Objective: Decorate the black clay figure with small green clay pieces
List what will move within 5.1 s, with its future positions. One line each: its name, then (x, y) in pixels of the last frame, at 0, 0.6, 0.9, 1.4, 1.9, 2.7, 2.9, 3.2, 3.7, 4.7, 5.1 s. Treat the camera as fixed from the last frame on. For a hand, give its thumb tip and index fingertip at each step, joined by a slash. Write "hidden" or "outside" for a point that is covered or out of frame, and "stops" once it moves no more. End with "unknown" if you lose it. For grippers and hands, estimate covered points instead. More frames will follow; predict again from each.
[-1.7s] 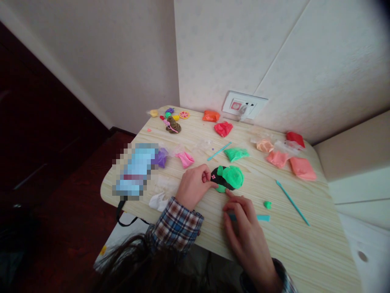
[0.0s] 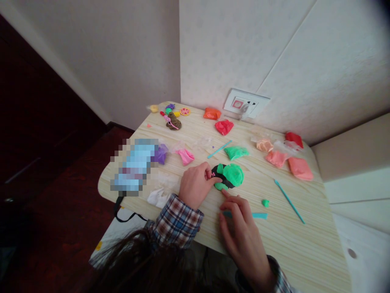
left hand: (220, 178)/(209, 180) (214, 174)/(205, 179) (212, 174)/(205, 179) (211, 174)/(205, 179) (211, 174)/(205, 180) (216, 185)/(208, 185) (216, 185)/(209, 185) (216, 184)/(207, 183) (217, 185)/(207, 182) (219, 188)/(208, 183) (215, 183)/(205, 180)
right hand: (222, 215)/(218, 211) (215, 211)/(212, 206) (209, 209)/(211, 203) (205, 209)/(209, 205) (204, 211)/(208, 209) (210, 207)/(213, 204) (212, 207)/(214, 205) (214, 207)/(215, 206) (223, 210)/(221, 209) stops

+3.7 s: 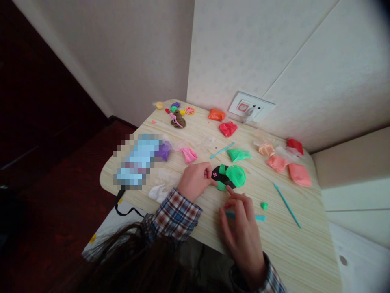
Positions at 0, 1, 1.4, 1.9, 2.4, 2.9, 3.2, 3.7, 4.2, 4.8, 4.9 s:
small green clay lump: (264, 206) (264, 206) (264, 206) (264, 206) (264, 206) (264, 206) (264, 206) (264, 206) (266, 204) (257, 207) (245, 218)
left hand: (219, 185)/(209, 181) (220, 188)/(210, 183) (216, 184)/(207, 179) (216, 183)/(207, 180) (213, 179)/(205, 178) (215, 184)/(204, 178) (216, 183)/(205, 179) (217, 179)/(205, 178) (220, 180)/(205, 179) (229, 202)/(219, 207) (244, 216)/(236, 211)
right hand: (223, 210)/(222, 209) (224, 213)/(223, 212) (224, 212)/(222, 211) (222, 214)/(218, 214) (217, 215)/(214, 213) (221, 213)/(219, 212) (220, 213)/(218, 212) (218, 212)/(215, 209) (264, 208)/(263, 200) (261, 212)/(261, 206) (253, 220)/(258, 218)

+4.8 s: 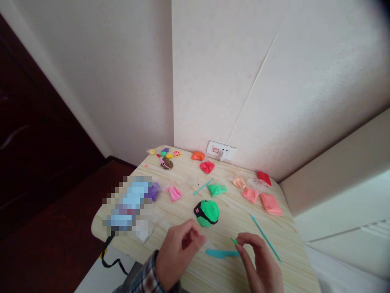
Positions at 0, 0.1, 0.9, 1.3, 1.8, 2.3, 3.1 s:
small green clay lump: (235, 242) (222, 253) (250, 217) hidden hidden hidden hidden
bag of purple clay: (154, 191) (154, 191) (154, 191) (154, 191) (156, 188) (170, 195) (198, 225)
left hand: (206, 238)/(200, 244) (218, 249)/(215, 247) (164, 207)/(162, 211) (154, 193)/(159, 194) (160, 190)/(154, 181) (168, 194)/(171, 191) (190, 221)/(201, 215)
right hand: (238, 246)/(238, 240) (230, 255)/(231, 252) (254, 223)/(253, 217) (257, 205)/(257, 198) (259, 205)/(254, 199) (238, 228)/(227, 219) (211, 230)/(209, 241)

